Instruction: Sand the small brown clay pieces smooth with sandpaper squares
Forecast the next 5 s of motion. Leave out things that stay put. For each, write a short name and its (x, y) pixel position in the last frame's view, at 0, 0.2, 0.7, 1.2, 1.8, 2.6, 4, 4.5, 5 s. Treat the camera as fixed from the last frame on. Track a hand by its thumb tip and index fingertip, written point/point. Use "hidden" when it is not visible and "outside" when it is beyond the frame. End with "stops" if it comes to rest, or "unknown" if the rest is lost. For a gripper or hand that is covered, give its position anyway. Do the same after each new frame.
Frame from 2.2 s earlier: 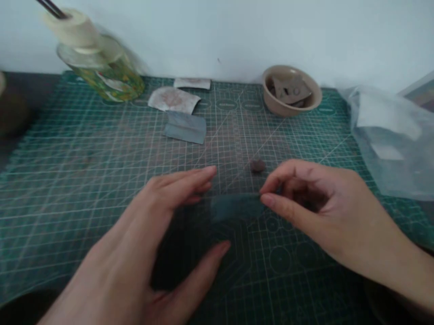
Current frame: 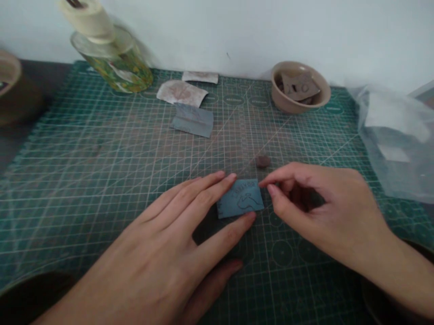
right hand: (271, 189)/(267, 194) (270, 189)/(267, 196) (269, 193)/(264, 198) (264, 198)/(254, 201) (261, 197)/(253, 204) (264, 204)/(251, 207) (273, 201)/(257, 203) (265, 202)/(251, 202) (275, 178)/(266, 178)

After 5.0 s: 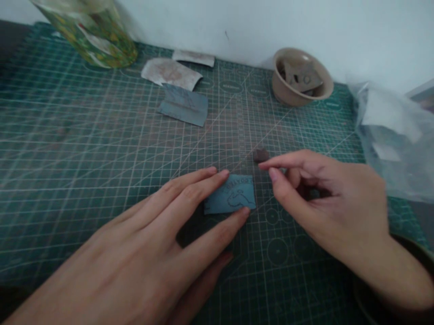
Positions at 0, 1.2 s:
left hand: (217, 245)/(255, 218) (207, 215)/(213, 203)
right hand: (273, 173)/(263, 173) (262, 193)/(269, 189)

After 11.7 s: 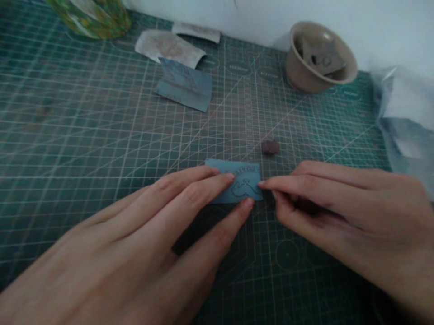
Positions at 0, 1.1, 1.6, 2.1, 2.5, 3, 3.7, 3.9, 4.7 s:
right hand: (282, 190)/(264, 194) (277, 185)/(257, 192) (287, 165)/(266, 165) (276, 169)/(262, 165) (266, 178)/(269, 175) (284, 208)/(274, 183) (277, 250)/(273, 217) (276, 247)/(273, 212) (288, 255)/(292, 215)

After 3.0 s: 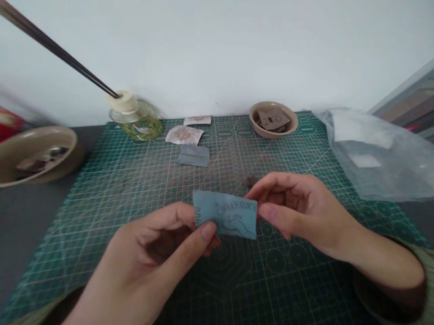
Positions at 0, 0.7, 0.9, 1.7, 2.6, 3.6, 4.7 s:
blue sandpaper square with printed logo: (225, 215) (222, 211) (221, 212) (223, 210) (230, 205) stops
left hand: (218, 226)/(210, 248) (214, 228)/(213, 249) (211, 228)/(210, 248) (202, 233)/(207, 242) (208, 222)/(211, 237) (211, 225)/(212, 242) (211, 223)/(215, 239)
right hand: (250, 221)/(247, 208) (247, 244)/(249, 228) (247, 243)/(249, 225) (251, 244)/(257, 225) (256, 235)/(265, 221) (253, 229)/(261, 219) (254, 231)/(263, 221)

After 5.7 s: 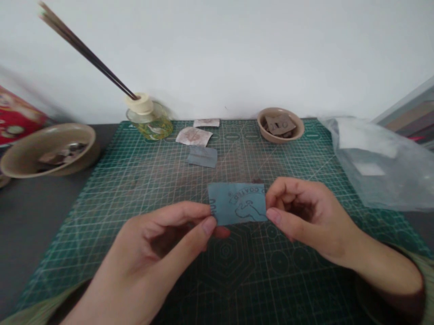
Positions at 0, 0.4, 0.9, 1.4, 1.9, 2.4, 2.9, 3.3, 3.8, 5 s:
blue sandpaper square with printed logo: (237, 203) (245, 219) (236, 202) (236, 203) (236, 203) (236, 204) (237, 203) (236, 204) (236, 204) (251, 223)
left hand: (219, 220)/(219, 234) (209, 233)/(227, 220) (222, 223)/(222, 228) (217, 228)/(214, 222) (217, 224)/(217, 219) (218, 224)/(217, 215) (219, 224)/(216, 220) (219, 228)/(213, 225) (220, 226)/(214, 224) (248, 239)/(239, 233)
right hand: (258, 226)/(268, 218) (261, 204)/(264, 202) (266, 198)/(264, 207) (256, 222)/(266, 229) (256, 223)/(267, 230) (257, 226)/(265, 231) (259, 226)/(266, 231) (258, 215)/(267, 226) (259, 217)/(267, 228) (261, 223)/(265, 219)

